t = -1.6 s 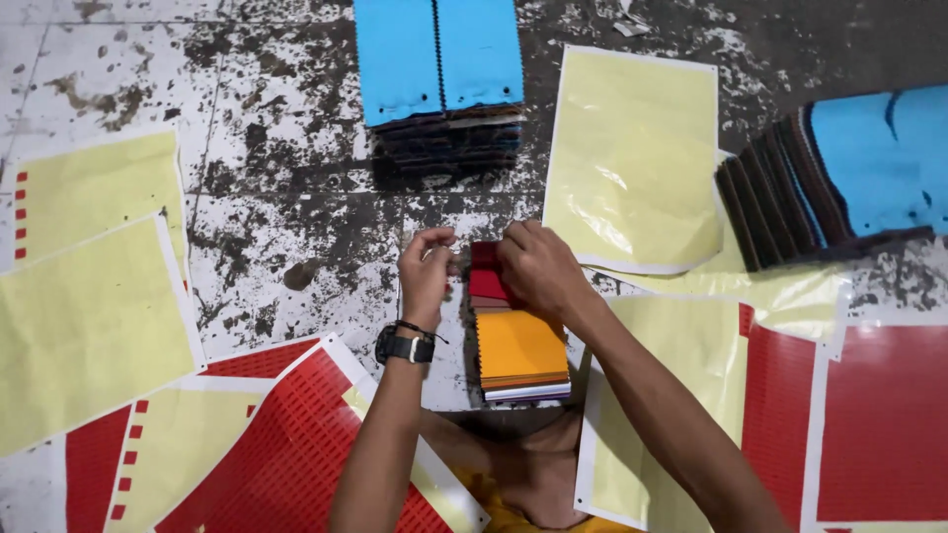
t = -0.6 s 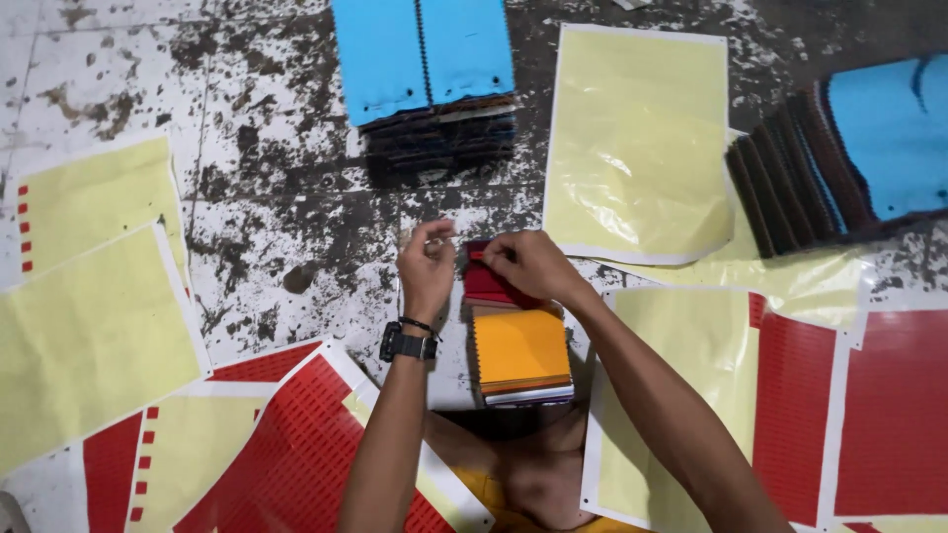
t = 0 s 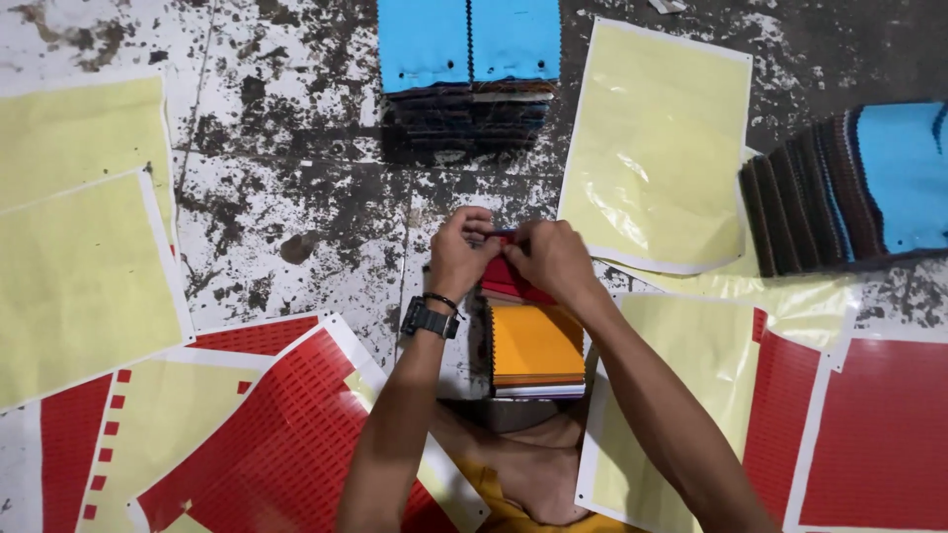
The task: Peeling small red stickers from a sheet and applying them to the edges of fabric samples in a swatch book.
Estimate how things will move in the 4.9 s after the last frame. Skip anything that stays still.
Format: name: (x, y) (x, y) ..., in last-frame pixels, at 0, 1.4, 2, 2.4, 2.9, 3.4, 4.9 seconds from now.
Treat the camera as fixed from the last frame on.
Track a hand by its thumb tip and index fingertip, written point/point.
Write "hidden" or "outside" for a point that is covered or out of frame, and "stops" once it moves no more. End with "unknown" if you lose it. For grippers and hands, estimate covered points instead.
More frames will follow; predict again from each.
half-used red and yellow sticker sheet: (711, 412) (711, 412) (711, 412) (711, 412) (711, 412) (721, 421) (679, 418)
left hand: (496, 240)/(491, 217) (481, 223)/(501, 224) (487, 233)/(489, 226) (502, 230)/(500, 219) (668, 323)/(682, 304) (706, 349)/(703, 325) (710, 336)/(697, 298)
right hand: (511, 254)/(514, 247) (522, 273)/(515, 235) (525, 365)/(519, 353) (525, 385)/(523, 342) (728, 319)/(712, 330) (711, 333)/(716, 338) (695, 349)/(707, 332)

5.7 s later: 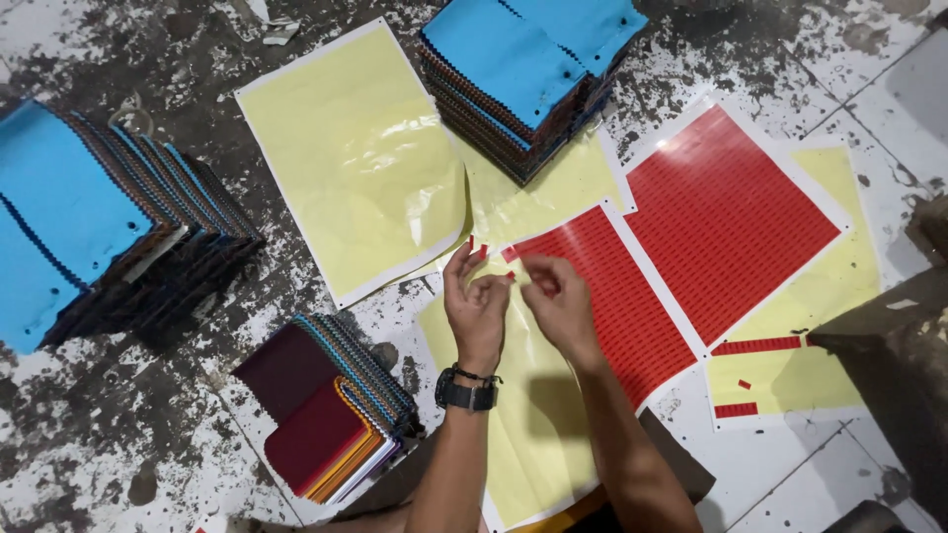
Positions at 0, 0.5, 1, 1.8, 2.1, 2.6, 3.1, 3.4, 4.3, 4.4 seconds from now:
multicolored fabric swatch book: (324, 404) (324, 404) (324, 404) (324, 404) (324, 404) (324, 404) (324, 404) (324, 404) (356, 376) (355, 376)
half-used red and yellow sticker sheet: (554, 361) (558, 360) (559, 363) (571, 336) stops
small red sticker: (483, 250) (479, 261) (481, 270) (420, 272) (300, 363) (221, 432) (238, 400) (253, 362) hidden hidden
left hand: (506, 282)/(466, 245) (501, 286)/(454, 251) (505, 287)/(458, 257) (357, 295)/(364, 257) (251, 386)/(301, 355) (173, 445)/(233, 418) (194, 427)/(231, 396) (215, 416)/(210, 396) (275, 364)/(276, 348) (274, 367)/(274, 347)
right hand: (520, 291)/(522, 266) (505, 271)/(509, 265) (511, 260)/(522, 255) (424, 345)/(435, 352) (350, 352)/(348, 332) (235, 429)/(231, 424) (253, 407)/(255, 398) (263, 363)/(269, 358) (305, 334)/(285, 312) (309, 332)/(288, 319)

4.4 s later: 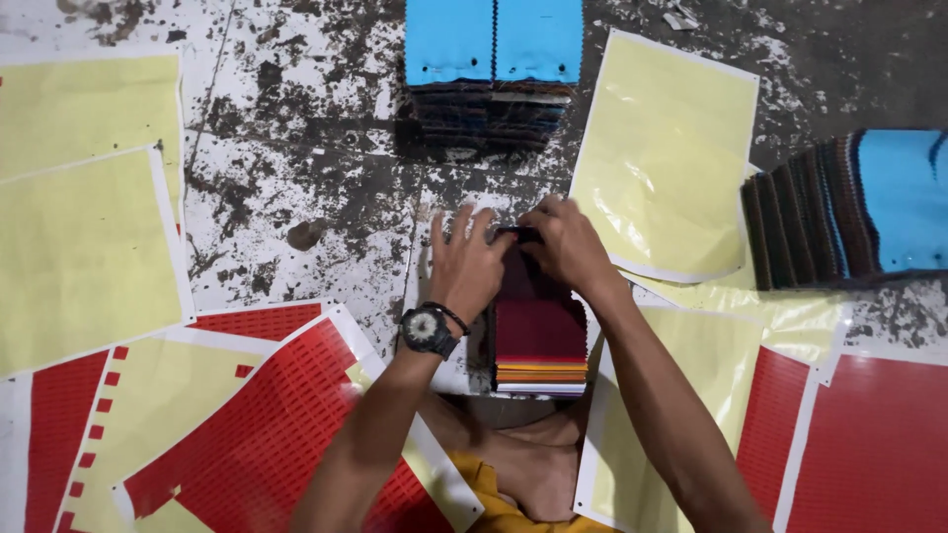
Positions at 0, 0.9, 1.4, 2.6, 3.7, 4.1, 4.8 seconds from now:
left hand: (493, 251)/(505, 237) (488, 253)/(505, 228) (470, 246)/(492, 235) (476, 250)/(493, 217) (489, 243)/(505, 241) (467, 246)/(489, 228) (494, 241)/(506, 218)
right hand: (529, 248)/(525, 225) (523, 257)/(523, 250) (526, 248)/(524, 246) (526, 262)/(519, 248) (533, 253)/(533, 235) (533, 246)/(535, 245) (524, 260)/(521, 254)

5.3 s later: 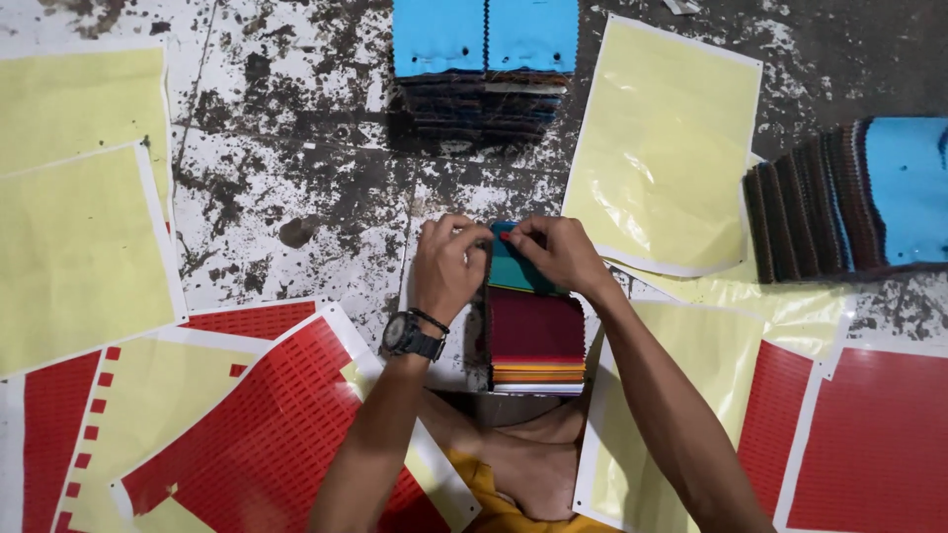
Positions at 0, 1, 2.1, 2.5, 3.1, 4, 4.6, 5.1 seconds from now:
left hand: (466, 247)/(486, 240) (464, 238)/(481, 215) (465, 224)/(474, 218) (478, 234)/(498, 234) (467, 241)/(488, 222) (497, 231)/(506, 231) (510, 256)/(507, 258) (505, 264)/(510, 259)
right hand: (517, 243)/(515, 243) (532, 232)/(541, 240) (521, 244)/(519, 245) (517, 242)/(523, 241) (534, 232)/(533, 234) (543, 284)/(530, 236) (533, 265)/(530, 255) (539, 273)/(542, 261)

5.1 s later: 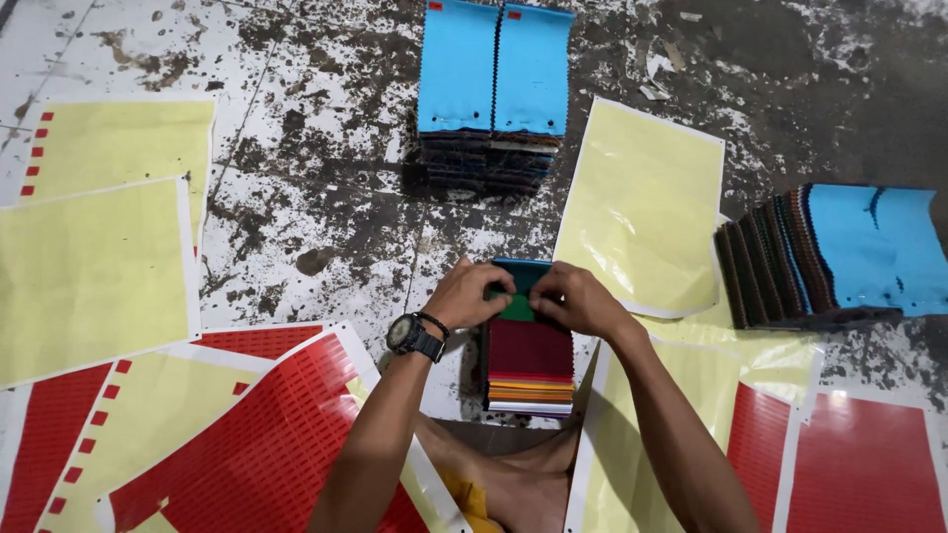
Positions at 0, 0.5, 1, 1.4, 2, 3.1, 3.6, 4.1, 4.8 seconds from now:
multicolored fabric swatch book: (529, 336) (521, 337) (528, 315) stops
curled, mostly full red sticker sheet: (277, 450) (277, 450) (277, 450) (277, 450) (298, 459) (292, 424) stops
left hand: (504, 299)/(509, 295) (495, 304)/(503, 294) (487, 274)/(495, 263) (337, 410)/(335, 397) (381, 454)/(360, 413) (430, 423)/(428, 406) (431, 439)/(426, 423) (436, 437)/(417, 415) (423, 437)/(415, 426)
right hand: (535, 308)/(537, 298) (541, 300)/(541, 288) (566, 312)/(564, 289) (449, 441)/(437, 401) (409, 383)/(410, 340) (430, 435)/(438, 411) (440, 422)/(444, 413) (446, 434)/(444, 431) (433, 423)/(437, 414)

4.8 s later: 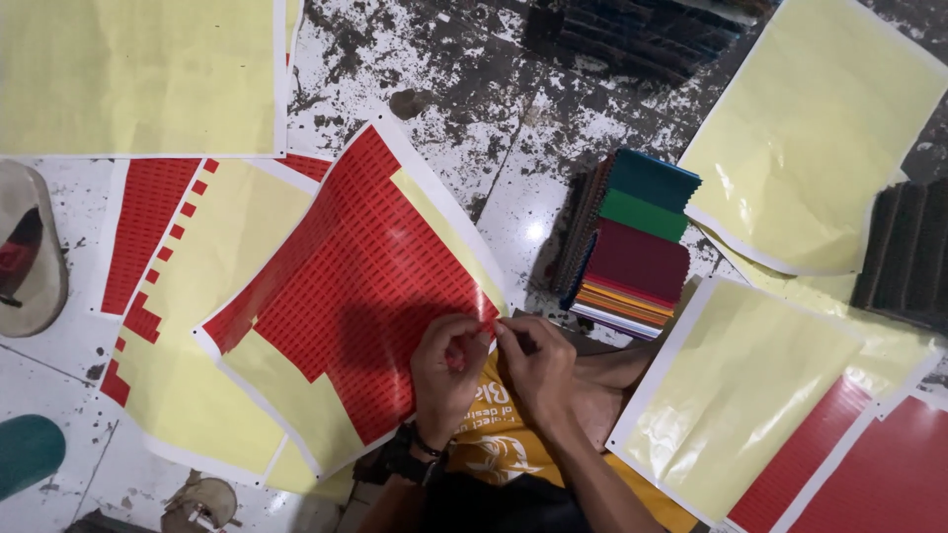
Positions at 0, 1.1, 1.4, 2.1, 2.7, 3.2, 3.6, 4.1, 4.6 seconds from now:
left hand: (486, 344)/(481, 331) (495, 351)/(471, 303) (475, 332)/(451, 295) (474, 328)/(447, 297) (418, 316)/(397, 286) (380, 328)/(392, 285) (360, 310)/(380, 273) (440, 315)/(470, 302) (560, 333)/(582, 339)
right hand: (498, 331)/(503, 323) (506, 359)/(496, 344) (483, 323)/(492, 306) (492, 323)/(499, 302) (470, 352)/(480, 351) (471, 317)/(485, 303) (458, 359)/(469, 354) (516, 347)/(518, 329) (604, 364)/(596, 347)

